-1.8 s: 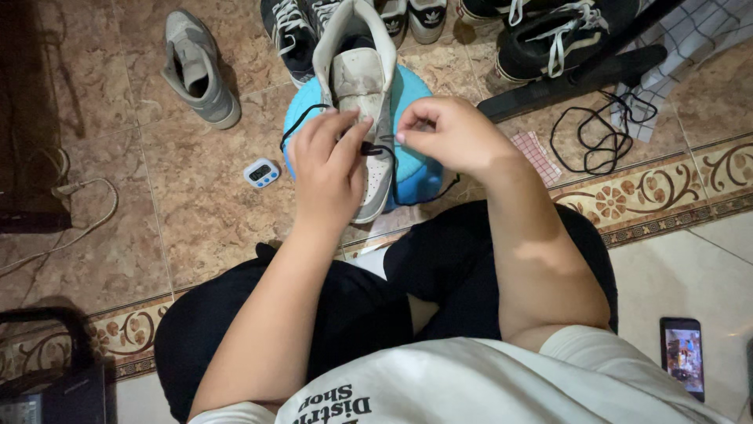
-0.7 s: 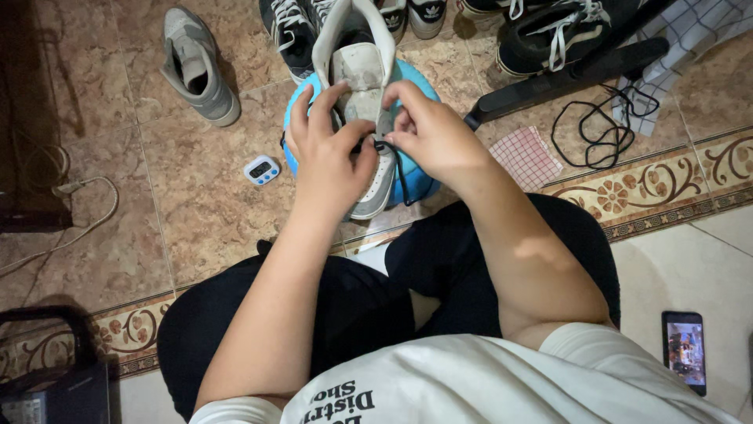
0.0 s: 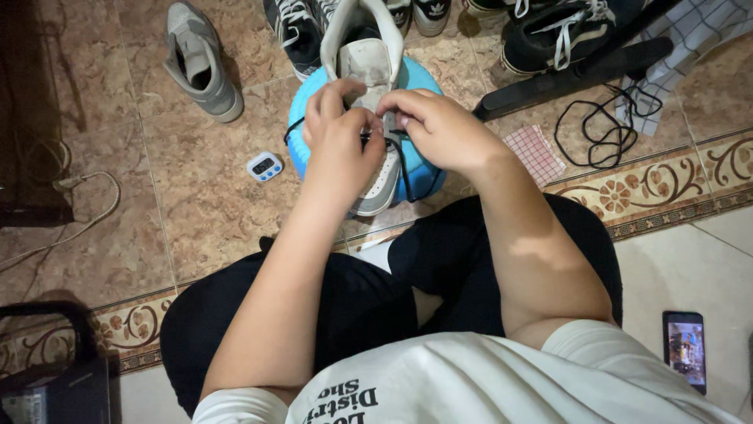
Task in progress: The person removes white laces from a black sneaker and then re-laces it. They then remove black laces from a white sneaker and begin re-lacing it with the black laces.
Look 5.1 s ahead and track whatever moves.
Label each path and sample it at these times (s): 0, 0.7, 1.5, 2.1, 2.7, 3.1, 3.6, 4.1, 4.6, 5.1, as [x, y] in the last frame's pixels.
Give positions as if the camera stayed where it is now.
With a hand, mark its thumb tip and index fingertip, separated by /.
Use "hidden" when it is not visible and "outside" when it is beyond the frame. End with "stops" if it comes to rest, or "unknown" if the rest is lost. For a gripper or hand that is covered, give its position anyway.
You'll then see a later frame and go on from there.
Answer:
black shoelace: [393, 144] [358, 135] [362, 145] [339, 128] [348, 122] [352, 124] [374, 130] [364, 135] stops
left hand: [375, 134]/[373, 129] [109, 110]/[130, 107] [342, 151]/[339, 133] [223, 109]/[220, 105] [266, 120]/[265, 117] [240, 114]/[236, 113] [362, 168]/[371, 143] [328, 123]/[326, 89] [319, 128]/[320, 125] [316, 144]/[318, 141]
right hand: [403, 121]/[379, 107] [412, 121]/[383, 114] [411, 126]/[382, 119] [405, 121]/[380, 116] [378, 131]/[392, 108] [393, 109]/[392, 103] [400, 119]/[388, 117] [410, 84]/[378, 68] [394, 85]/[369, 72] [472, 42]/[417, 63]

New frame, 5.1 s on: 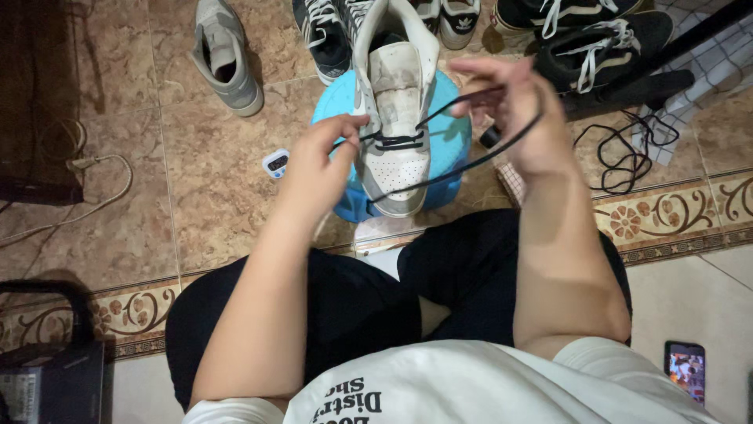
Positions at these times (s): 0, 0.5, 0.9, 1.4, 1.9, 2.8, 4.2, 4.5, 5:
black shoelace: [400, 140] [417, 137] [420, 130] [401, 142] [401, 140] [400, 142] [403, 142] [401, 146] [400, 139]
left hand: [351, 145]/[353, 142] [399, 159]/[404, 146] [411, 137]/[409, 126] [366, 165]/[354, 165] [342, 208]/[346, 209] [252, 197]/[236, 133] [505, 370]/[537, 328] [425, 287]/[458, 240] [281, 153]/[282, 143]
right hand: [520, 60]/[459, 76] [533, 84]/[543, 29] [449, 100]/[431, 56] [559, 81]/[542, 77] [623, 180]/[633, 137] [696, 109]/[698, 66] [526, 227]/[516, 174] [385, 341]/[342, 308] [419, 184]/[445, 178]

